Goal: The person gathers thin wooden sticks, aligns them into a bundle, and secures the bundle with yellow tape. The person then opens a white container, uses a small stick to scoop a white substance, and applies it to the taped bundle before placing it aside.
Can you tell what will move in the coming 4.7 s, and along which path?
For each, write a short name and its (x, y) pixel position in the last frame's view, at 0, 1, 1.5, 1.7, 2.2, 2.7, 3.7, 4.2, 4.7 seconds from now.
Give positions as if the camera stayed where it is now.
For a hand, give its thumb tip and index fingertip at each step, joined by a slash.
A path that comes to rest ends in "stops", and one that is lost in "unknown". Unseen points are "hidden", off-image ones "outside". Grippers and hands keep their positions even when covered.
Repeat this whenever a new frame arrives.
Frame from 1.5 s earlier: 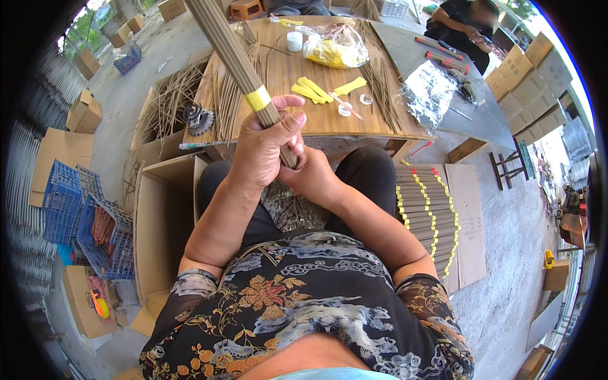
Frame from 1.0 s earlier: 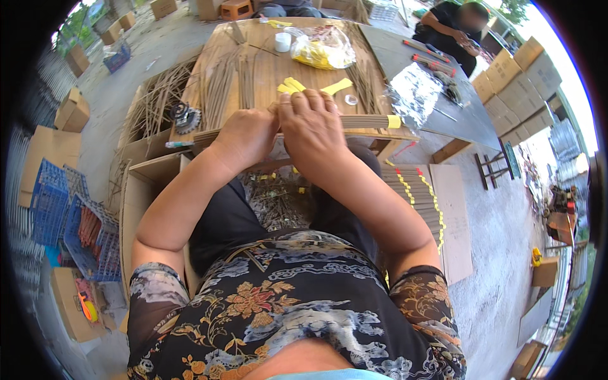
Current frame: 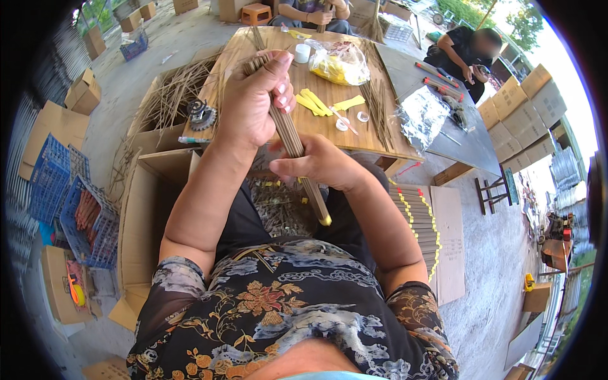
bundle of thin wooden sticks: (290, 141) (295, 152) (282, 120) (284, 118) (283, 115) (295, 118) (322, 149) (259, 213) (241, 228)
left hand: (282, 53)/(292, 59) (296, 63)/(300, 66) (310, 102)/(300, 88) (312, 100)/(307, 88) (313, 99)/(303, 88) (327, 107)/(319, 99) (335, 163)/(339, 148) (316, 154)/(320, 173) (284, 174)/(291, 192)
right hand: (274, 164)/(278, 159) (266, 142)/(270, 146) (269, 148)/(272, 126) (268, 155)/(271, 131) (270, 154)/(273, 129) (274, 155)/(278, 132) (335, 127)/(343, 140) (326, 137)/(320, 151) (290, 188)/(287, 179)

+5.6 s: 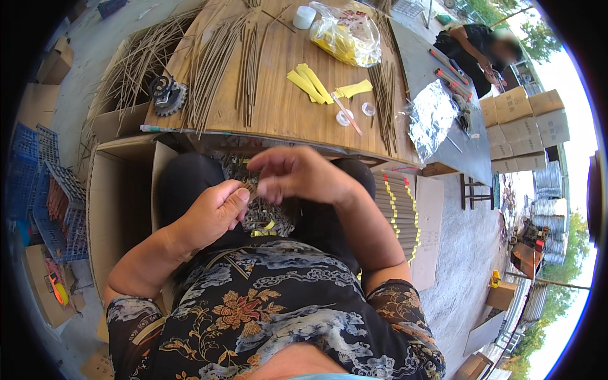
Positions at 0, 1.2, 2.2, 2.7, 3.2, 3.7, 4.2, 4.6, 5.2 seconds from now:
bundle of thin wooden sticks: (204, 237) (192, 226) (192, 230) (196, 226) (194, 225) (197, 244) (232, 241) (245, 237) (248, 235)
yellow tape strip: (306, 86) (282, 98) (271, 132) (289, 95) (297, 76) (245, 171) (256, 202) (263, 203) (264, 205)
yellow tape strip: (304, 85) (278, 95) (267, 131) (285, 93) (290, 101) stops
left hand: (248, 190)/(249, 205) (224, 170)/(231, 189) (224, 169)/(233, 189) (230, 166)/(237, 185) (226, 161)/(235, 182) (223, 168)/(240, 181) (249, 194)/(263, 195) (255, 199)/(272, 195) (252, 198)/(271, 208)
right hand: (263, 178)/(258, 164) (281, 113)/(289, 103) (288, 141)/(281, 133) (298, 102)/(302, 102) (306, 83)/(307, 83) (262, 176)/(257, 174) (262, 209)/(259, 216) (266, 210)/(270, 218) (263, 212)/(267, 222)

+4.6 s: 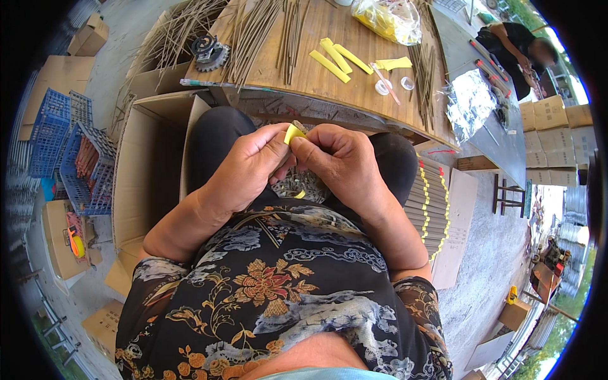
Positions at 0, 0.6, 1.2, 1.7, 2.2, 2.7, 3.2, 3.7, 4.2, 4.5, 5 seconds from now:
bundle of thin wooden sticks: (271, 174) (274, 170) (272, 175) (294, 162) (302, 182) (290, 194) (288, 204) (289, 203) (285, 188) (288, 182) (286, 196)
yellow tape strip: (294, 134) (294, 133) (297, 137) (301, 129) (302, 135) (304, 150) (311, 167) (319, 193) (318, 163) (310, 148) (320, 154)
left hand: (286, 133)/(304, 137) (283, 131)/(301, 148) (284, 129)/(302, 146) (297, 140)/(305, 131) (311, 150)/(306, 114) (315, 154)/(302, 125) (315, 169)/(322, 140) (318, 161)/(341, 155) (306, 148)/(308, 128) (301, 143)/(308, 140) (310, 142)/(321, 146)
right hand: (296, 146)/(300, 158) (292, 146)/(296, 160) (299, 150)/(309, 157) (307, 153)/(309, 152) (320, 163)/(311, 155) (323, 177)/(316, 162) (324, 178)/(322, 172) (329, 192)/(323, 184) (335, 170)/(340, 145) (311, 160)/(323, 162) (327, 163)/(342, 162)

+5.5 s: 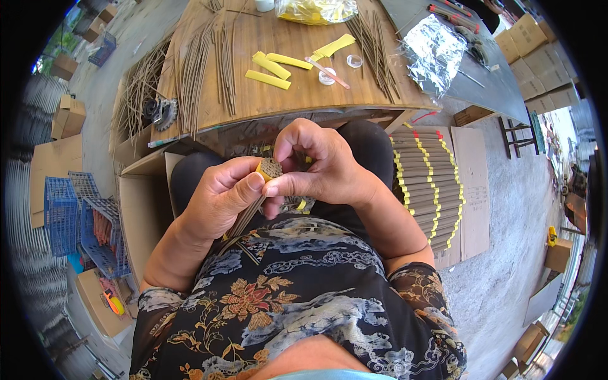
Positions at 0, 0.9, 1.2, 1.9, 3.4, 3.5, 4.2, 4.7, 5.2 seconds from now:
bundle of thin wooden sticks: (242, 218) (286, 125) (299, 127) (301, 128) (277, 134) (274, 141) (268, 158) (262, 155) (261, 143)
yellow tape strip: (263, 174) (307, 57) (323, 67) (323, 70) (287, 47) (284, 50) (278, 54) (266, 52) (261, 44)
small flat applicator stick: (328, 73) (344, 70) (339, 72) (335, 74) (331, 66) (326, 72) (304, 77) (314, 70) (353, 44)
left hand: (257, 172)/(275, 180) (302, 50)/(309, 58) (319, 62)/(327, 69) (319, 64)/(325, 73) (269, 36)/(303, 45) (264, 39)/(303, 47) (253, 53)/(298, 51) (239, 45)/(281, 43) (238, 38)/(274, 40)
right hand: (269, 190)/(287, 161) (366, 78)/(365, 77) (356, 80)/(354, 81) (346, 71)/(349, 74) (376, 82)/(364, 79) (373, 85)/(361, 84) (361, 93)/(346, 94) (371, 92)/(355, 88) (379, 84)/(378, 70)

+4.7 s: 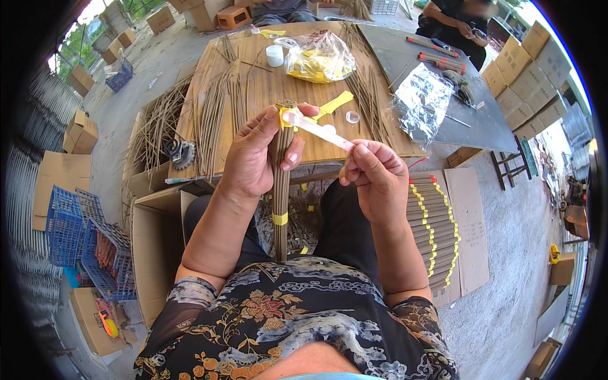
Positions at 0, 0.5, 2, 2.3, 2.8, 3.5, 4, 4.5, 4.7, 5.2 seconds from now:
bundle of thin wooden sticks: (280, 198) (278, 188) (280, 207) (278, 216) (276, 211) (271, 179) (278, 175) (302, 170) (338, 162) (428, 169)
yellow tape strip: (286, 117) (280, 109) (295, 139) (292, 147) (291, 138) (216, 91) (209, 78) (241, 58) (387, 32) (458, 220)
small flat applicator stick: (320, 131) (351, 106) hidden hidden hidden (328, 125) stops
left hand: (266, 109)/(297, 110) (263, 102)/(290, 105) (281, 137)/(308, 132) (273, 136)/(309, 143) (269, 126)/(308, 131) (220, 82)/(244, 95) (218, 66)/(229, 84) (220, 64)/(262, 69) (320, 141)/(346, 136) (387, 150)/(389, 134)
right hand: (363, 149)/(351, 146) (371, 140)/(370, 128) (292, 152)/(288, 123) (299, 152)/(292, 123) (305, 138)/(289, 111) (271, 198)/(265, 198) (280, 196)/(268, 181) (309, 204)/(299, 206) (344, 198)/(323, 203) (412, 207)/(408, 195)

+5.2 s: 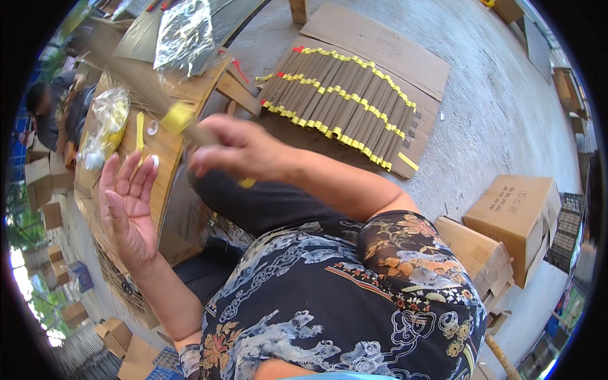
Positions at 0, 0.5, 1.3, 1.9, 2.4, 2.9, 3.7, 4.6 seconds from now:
bundle of thin wooden sticks: (173, 114) (363, 104) (351, 100) hidden hidden hidden hidden hidden
yellow tape strip: (298, 74) (377, 68) hidden hidden hidden hidden hidden hidden
small white container: (92, 161) (92, 161) (92, 161) (92, 161) (92, 161) (92, 161) (94, 158) (107, 227)
left hand: (109, 196)/(119, 158) (145, 191)/(147, 182) (127, 282)/(131, 277) (240, 314)/(240, 312) (218, 335)/(220, 335) (126, 288)/(124, 287) (115, 231)/(113, 229) (119, 215)/(107, 224)
right hand: (204, 157)/(199, 146) (353, 111)/(364, 117) (350, 100)/(352, 100) (162, 178)/(169, 177) (151, 158)/(142, 145) (117, 165)/(117, 155) (100, 172)/(91, 148) (112, 237)/(97, 221)

